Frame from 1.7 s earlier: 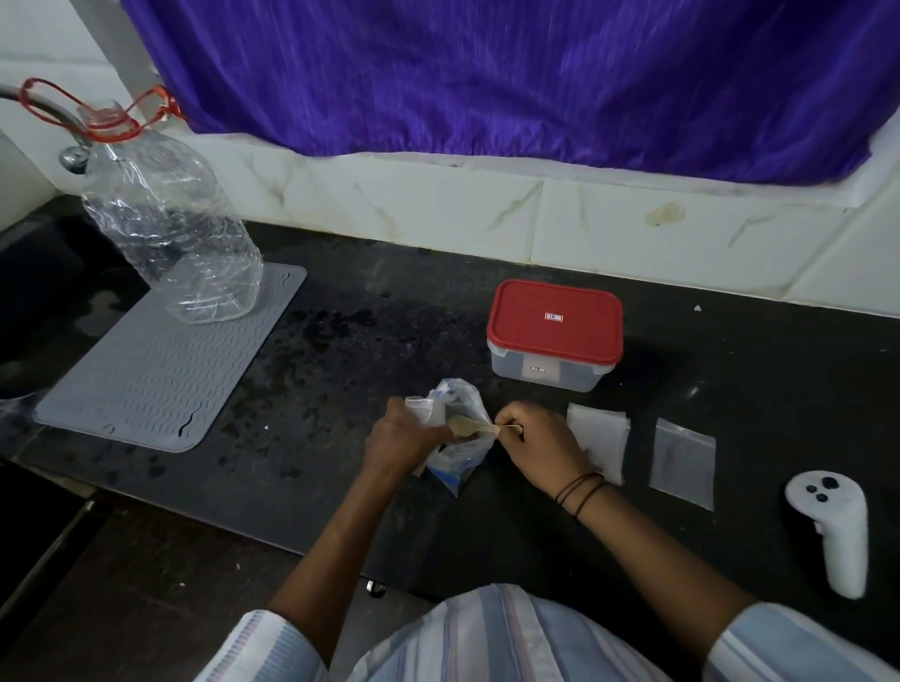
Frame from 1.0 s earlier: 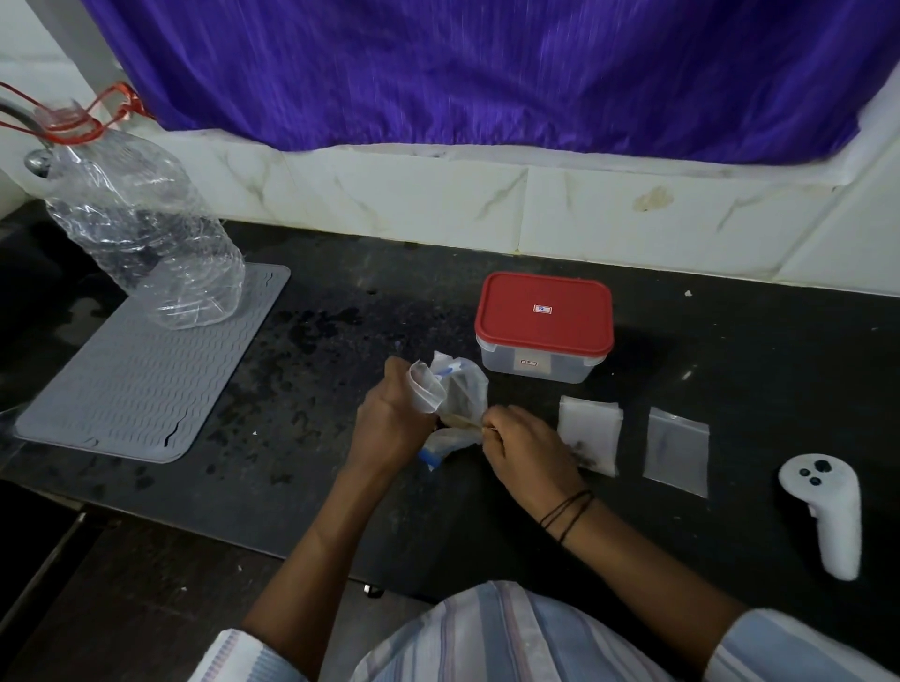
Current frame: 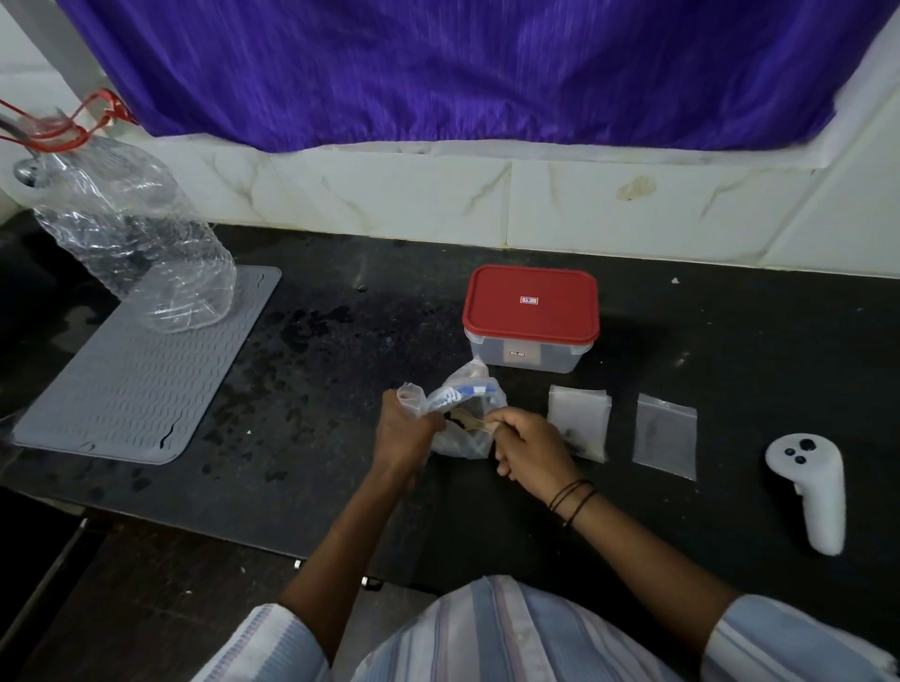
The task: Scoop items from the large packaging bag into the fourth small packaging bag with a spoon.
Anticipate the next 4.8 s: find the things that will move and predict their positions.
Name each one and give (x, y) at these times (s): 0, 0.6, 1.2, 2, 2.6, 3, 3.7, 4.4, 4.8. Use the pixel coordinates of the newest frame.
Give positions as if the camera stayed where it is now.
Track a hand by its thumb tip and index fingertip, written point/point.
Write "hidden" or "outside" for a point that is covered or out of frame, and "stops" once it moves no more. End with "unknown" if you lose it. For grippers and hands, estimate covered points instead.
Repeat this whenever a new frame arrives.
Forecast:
wooden spoon: (484, 425) (508, 422) (517, 405) (509, 393) (479, 431) (485, 428) (484, 408) (491, 419) (493, 439)
small clear zip bag: (412, 402) (406, 402) (437, 410) (410, 399) (415, 415) (409, 410) (424, 417) (405, 417) (413, 413)
left hand: (443, 420)/(414, 394) (447, 410)/(405, 389) (459, 421)/(427, 393) (440, 400)/(408, 386) (450, 416)/(419, 411) (440, 418)/(419, 409) (433, 412)/(417, 408) (439, 422)/(404, 411) (438, 417)/(403, 407)
right hand: (497, 422)/(481, 420) (535, 421)/(515, 420) (572, 403)/(547, 403) (537, 392)/(520, 389) (486, 428)/(485, 439) (507, 425)/(492, 426) (527, 401)/(505, 405) (502, 429)/(497, 428) (508, 440)/(503, 445)

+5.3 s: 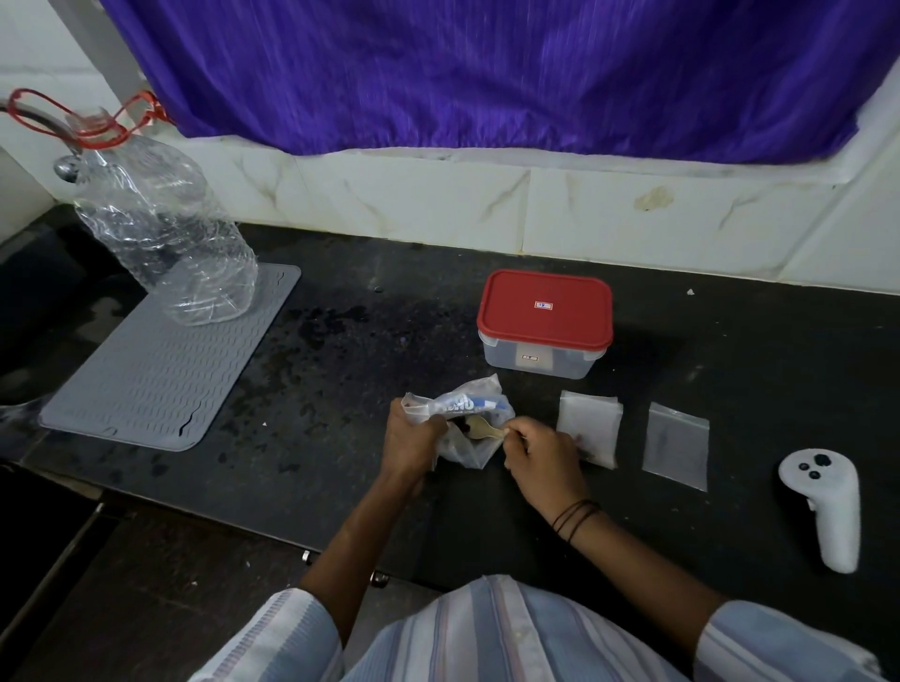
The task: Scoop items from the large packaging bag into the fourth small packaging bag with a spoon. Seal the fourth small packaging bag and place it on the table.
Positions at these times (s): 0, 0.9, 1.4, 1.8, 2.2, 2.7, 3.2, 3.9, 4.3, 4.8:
wooden spoon: (494, 432) (492, 434) (516, 438) (493, 417) (452, 417) (482, 433) (487, 436) (495, 440) stops
small clear zip bag: (418, 411) (415, 412) (400, 413) (441, 418) (440, 415) (405, 406) (501, 427) (606, 430) (610, 421) (601, 426)
left hand: (444, 425)/(428, 408) (442, 431)/(424, 410) (436, 416)/(402, 403) (462, 412)/(441, 409) (475, 419)/(445, 405) (451, 407)/(410, 391) (528, 433)/(496, 404) (582, 394)/(581, 408) (588, 390)/(583, 402) (580, 394)/(567, 395)
right hand: (510, 430)/(501, 437) (518, 432)/(506, 431) (555, 439)/(536, 441) (532, 409)/(514, 413) (484, 441)/(465, 423) (499, 453)/(486, 440) (511, 432)/(510, 432) (638, 408)/(627, 408) (637, 395)/(637, 395) (619, 406)/(625, 413)

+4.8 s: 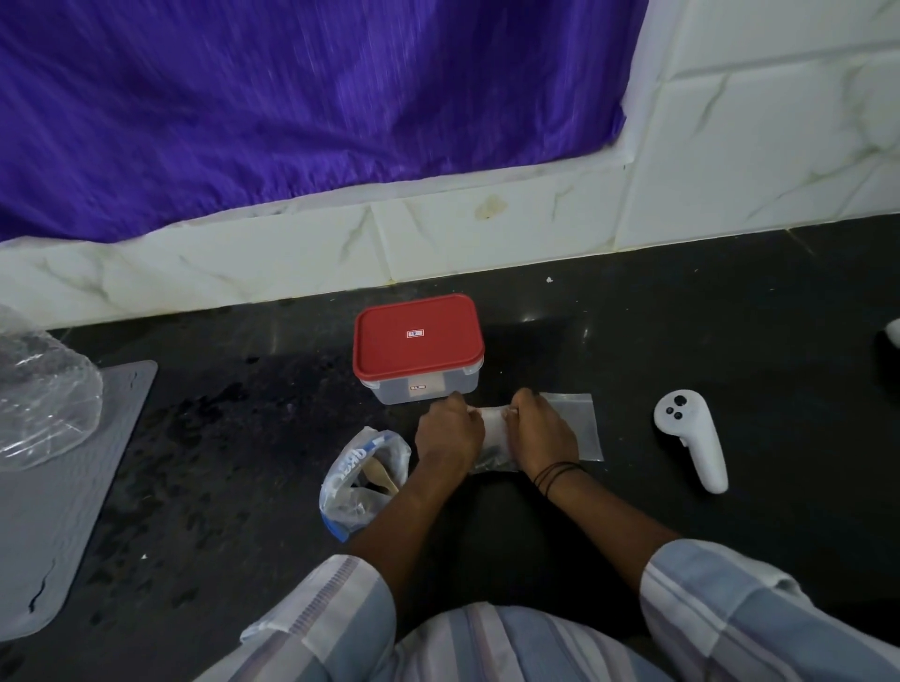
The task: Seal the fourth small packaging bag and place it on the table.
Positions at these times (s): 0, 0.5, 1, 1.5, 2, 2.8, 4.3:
small clear zip bag: (494, 436) (471, 453) stops
small clear zip bag: (577, 425) (577, 425) (576, 411) (523, 434) (438, 410) (418, 416) (423, 430)
left hand: (473, 408)/(462, 411) (552, 418)/(549, 422) (568, 419)/(574, 398) (514, 404)/(516, 408) (433, 409)/(435, 416) (410, 420)/(413, 422) (399, 418)/(411, 430)
right hand: (508, 409)/(516, 413) (582, 426)/(603, 416) (594, 419)/(593, 416) (537, 416)/(530, 402) (427, 409)/(434, 412) (411, 401)/(409, 415) (420, 422)/(416, 431)

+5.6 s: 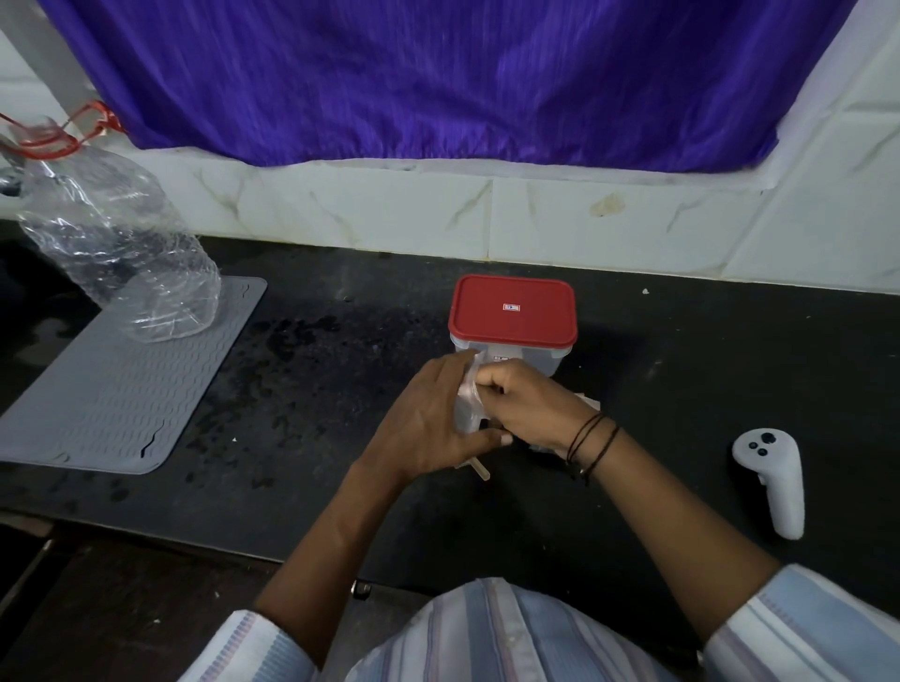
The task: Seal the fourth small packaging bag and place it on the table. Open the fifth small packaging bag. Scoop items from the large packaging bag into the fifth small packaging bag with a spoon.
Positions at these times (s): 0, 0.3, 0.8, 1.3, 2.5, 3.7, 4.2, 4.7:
wooden spoon: (477, 465) (477, 465) (461, 443) (472, 426) (485, 435) (424, 408) (462, 447) (460, 447)
large plastic bag with blue print: (451, 432) (451, 432) (451, 432) (452, 415) (436, 421) (438, 438) stops
small clear zip bag: (471, 397) (445, 397) (387, 420) (398, 416) (370, 404) (418, 404) (389, 416) (387, 421)
left hand: (507, 435)/(479, 354) (468, 401)/(448, 377) (417, 419)/(388, 423) (431, 423)/(398, 418) (401, 410)/(374, 406) (436, 415)/(409, 407) (426, 421)/(383, 419) (410, 434)/(387, 421)
right hand: (471, 384)/(491, 413) (451, 394)/(436, 411) (463, 466)/(481, 447) (483, 445)/(474, 426) (520, 442)/(498, 436) (469, 423)/(443, 407) (478, 451)/(469, 447) (478, 442)/(466, 450)

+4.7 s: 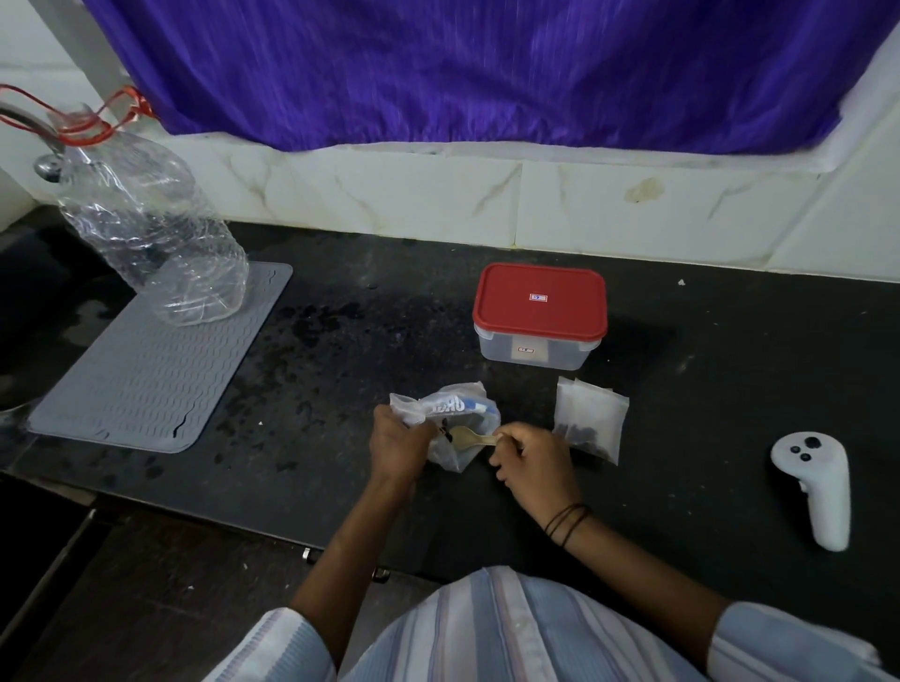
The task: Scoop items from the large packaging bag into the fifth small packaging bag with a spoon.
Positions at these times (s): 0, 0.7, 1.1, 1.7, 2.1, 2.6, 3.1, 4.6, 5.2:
wooden spoon: (482, 440) (493, 435) (497, 430) (480, 414) (448, 420) (484, 423) (458, 427) (453, 445) (457, 449)
large plastic bag with blue print: (461, 425) (457, 429) (453, 438) (453, 438) (453, 438) (430, 433) (432, 418) (450, 427) (439, 427)
small clear zip bag: (409, 411) (412, 409) (395, 407) (436, 419) (437, 415) (387, 407) (376, 421) (391, 408) (391, 410)
left hand: (432, 425)/(409, 410) (426, 423)/(407, 412) (416, 412)/(392, 413) (460, 424)/(441, 418) (454, 420)/(436, 411) (413, 410)/(388, 406) (413, 410)/(374, 422) (411, 420)/(391, 409) (391, 413)/(383, 405)
right hand: (501, 436)/(488, 443) (520, 439)/(505, 434) (544, 434)/(524, 433) (522, 407)/(502, 407) (485, 451)/(455, 426) (521, 416)/(509, 414) (475, 430)/(468, 423) (475, 447)/(463, 456) (483, 450)/(468, 457)

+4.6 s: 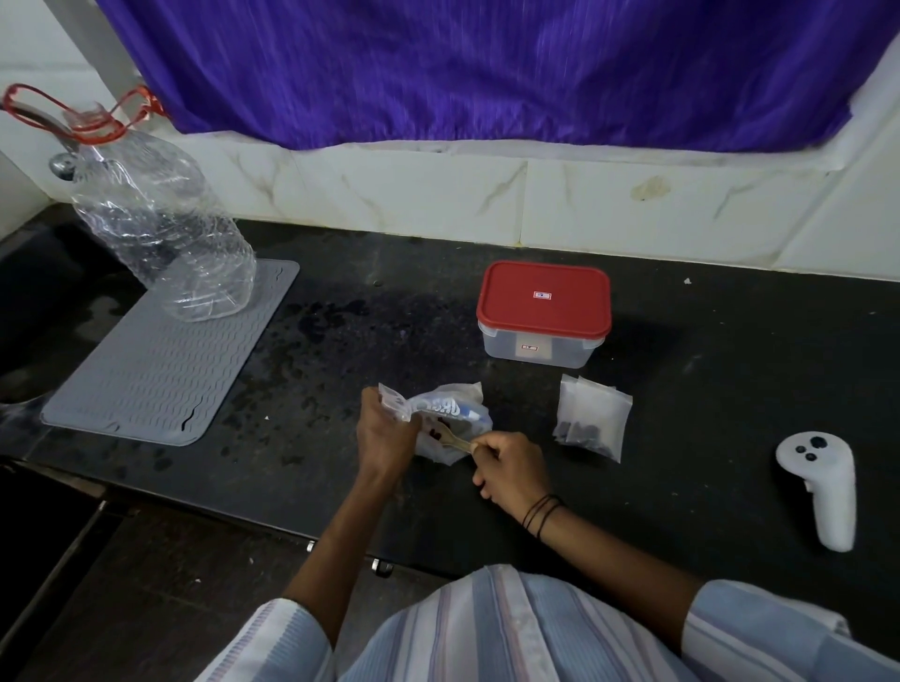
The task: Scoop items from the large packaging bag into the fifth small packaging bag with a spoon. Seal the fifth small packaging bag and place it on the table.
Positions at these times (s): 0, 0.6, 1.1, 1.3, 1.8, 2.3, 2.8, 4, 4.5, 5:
wooden spoon: (456, 440) (460, 445) (464, 439) (470, 439) (490, 409) (489, 424) (463, 403) (469, 442) stops
small clear zip bag: (395, 404) (395, 405) (397, 400) (390, 406) (426, 409) (468, 424) (429, 416) (495, 422) (567, 440) (602, 411)
left hand: (415, 415)/(394, 404) (395, 409)/(387, 400) (421, 411)/(391, 395) (424, 414)/(384, 399) (466, 418)/(457, 386) (483, 430)/(469, 408) (459, 424)/(428, 401) (527, 435)/(485, 396) (557, 398)/(564, 414) (591, 368)/(586, 387)
right hand: (478, 443)/(465, 452) (485, 446)/(470, 453) (489, 439)/(477, 445) (505, 444)/(491, 448) (537, 411)/(518, 415) (511, 424)/(499, 419) (507, 423)/(499, 406) (512, 420)/(507, 431) (593, 404)/(592, 408) (632, 383)/(631, 388)

